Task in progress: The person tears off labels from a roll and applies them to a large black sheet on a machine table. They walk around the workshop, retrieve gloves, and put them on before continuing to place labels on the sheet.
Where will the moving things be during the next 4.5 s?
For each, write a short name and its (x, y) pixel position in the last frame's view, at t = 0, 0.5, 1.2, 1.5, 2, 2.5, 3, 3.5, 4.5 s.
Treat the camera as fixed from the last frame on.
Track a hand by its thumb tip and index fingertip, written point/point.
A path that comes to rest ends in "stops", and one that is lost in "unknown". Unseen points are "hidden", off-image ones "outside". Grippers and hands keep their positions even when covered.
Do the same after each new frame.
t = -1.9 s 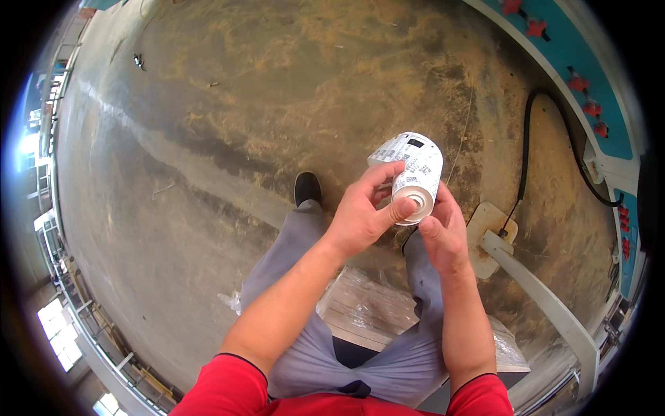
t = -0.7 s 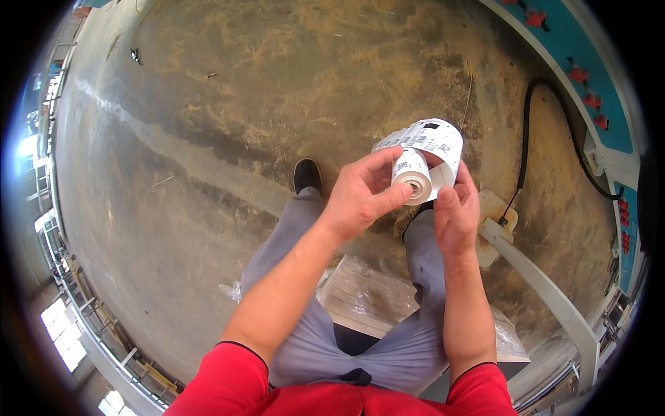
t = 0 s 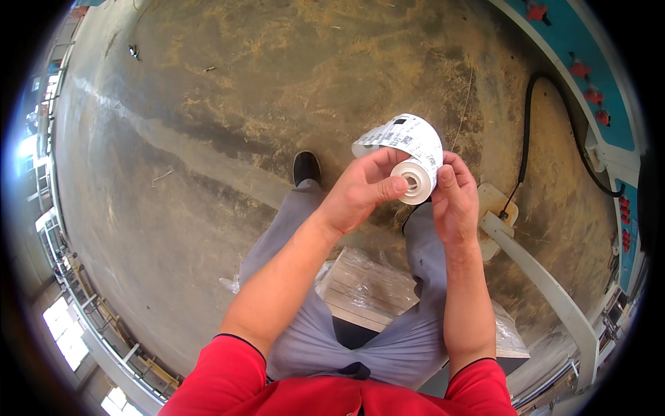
roll of white printed labels: (415, 173) (417, 178) (426, 165) (424, 164) (420, 162) (423, 155) (412, 160) (460, 283) (444, 300)
left hand: (404, 180)/(413, 160) (412, 185)/(421, 159) (419, 196)/(412, 174) (418, 199)/(408, 182) (418, 196)/(405, 178) (413, 178)/(405, 166) (406, 188)/(391, 176) (269, 266)/(260, 250) (278, 263)/(286, 261)
right hand: (446, 165)/(430, 154) (445, 160)/(420, 160) (460, 156)/(434, 150) (460, 158)/(435, 151) (456, 159)/(434, 155) (436, 170)/(435, 153) (440, 167)/(428, 151) (463, 288)/(465, 275) (442, 309)/(453, 296)

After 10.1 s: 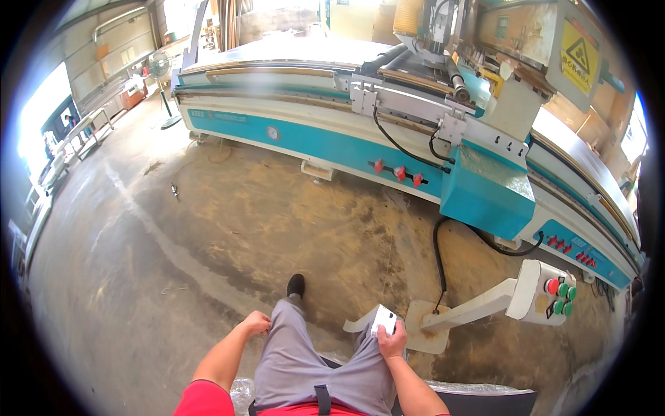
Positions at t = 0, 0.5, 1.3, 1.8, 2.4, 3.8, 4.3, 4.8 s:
roll of white printed labels: (383, 321) (380, 319) (375, 318) (373, 314) stops
left hand: (269, 326)/(272, 325) (263, 316)/(261, 315) (277, 326)/(259, 309) (283, 321)/(270, 306) stops
right hand: (381, 327)/(389, 325) (377, 325)/(385, 323) (372, 323)/(383, 320) (370, 319)/(381, 317) stops

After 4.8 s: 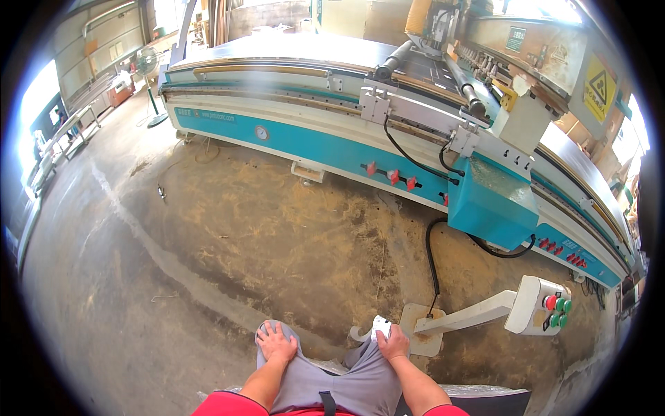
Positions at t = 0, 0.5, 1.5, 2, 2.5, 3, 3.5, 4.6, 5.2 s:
roll of white printed labels: (381, 328) (382, 328) (388, 330) (405, 334) (419, 336) hidden hidden (196, 237) (111, 166)
right hand: (378, 333)/(389, 330) (378, 333)/(389, 331) (385, 335)/(396, 332) (402, 339)/(412, 335) (418, 341)/(426, 337) (424, 340)/(430, 338) (421, 339)/(428, 336) (193, 229)/(199, 233) (109, 160)/(112, 166)

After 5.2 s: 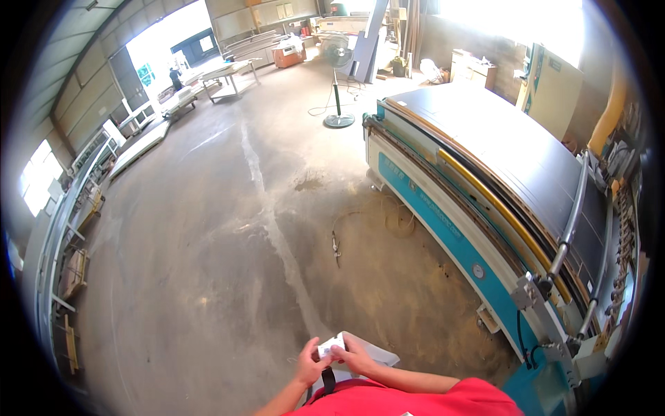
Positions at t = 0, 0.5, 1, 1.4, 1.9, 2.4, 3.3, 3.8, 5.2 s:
roll of white printed labels: (331, 347) (289, 221) (283, 147) (301, 111) (340, 85) (369, 69) (425, 77) (433, 91) (455, 71)
left hand: (330, 355)/(318, 338) (290, 224)/(285, 217) (283, 145)/(280, 146) (301, 109)/(300, 111) (340, 84)/(344, 85) (369, 69)/(371, 71) (425, 75)/(427, 78) (434, 90)/(434, 94) (455, 70)/(458, 73)
right hand: (333, 347)/(333, 345) (296, 219)/(295, 222) (286, 146)/(286, 151) (303, 110)/(304, 113) (340, 84)/(341, 88) (370, 67)/(371, 72) (428, 77)/(427, 80) (426, 90)/(425, 92) (455, 69)/(459, 72)

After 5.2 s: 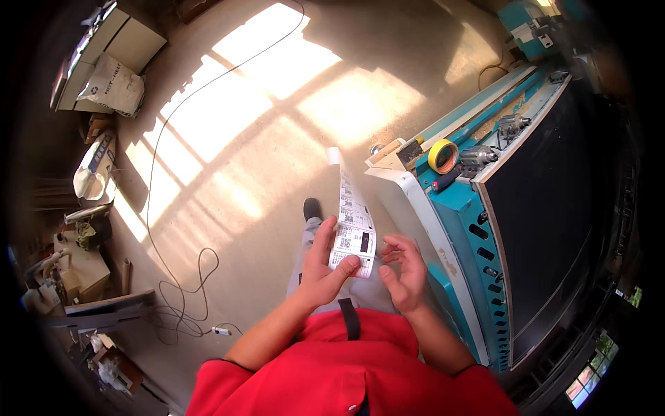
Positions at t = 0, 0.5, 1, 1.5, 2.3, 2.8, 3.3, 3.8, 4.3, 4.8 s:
roll of white printed labels: (351, 253) (426, 298) (452, 298) (448, 294) (403, 298) (313, 308) (295, 363) (283, 392) (257, 292) (247, 286)
single white printed label: hidden (477, 321) (544, 235) (560, 260) (550, 265) (550, 265) (550, 265) (550, 265) hidden hidden
left hand: (354, 257)/(333, 217) (421, 298)/(422, 248) (452, 302)/(463, 266) (450, 296)/(457, 262) (409, 305)/(418, 267) (319, 316)/(331, 289) (292, 371)/(309, 353) (285, 399)/(304, 388) (260, 292)/(261, 272) (244, 295)/(243, 274)
right hand: (381, 268)/(388, 240) (441, 307)/(451, 296) (534, 225)/(532, 223) (548, 258)/(549, 258) (488, 292)/(503, 286) (354, 341)/(357, 339) (296, 341)/(297, 340) (290, 354)/(287, 354) (296, 353)/(295, 352) (300, 347)/(299, 344)

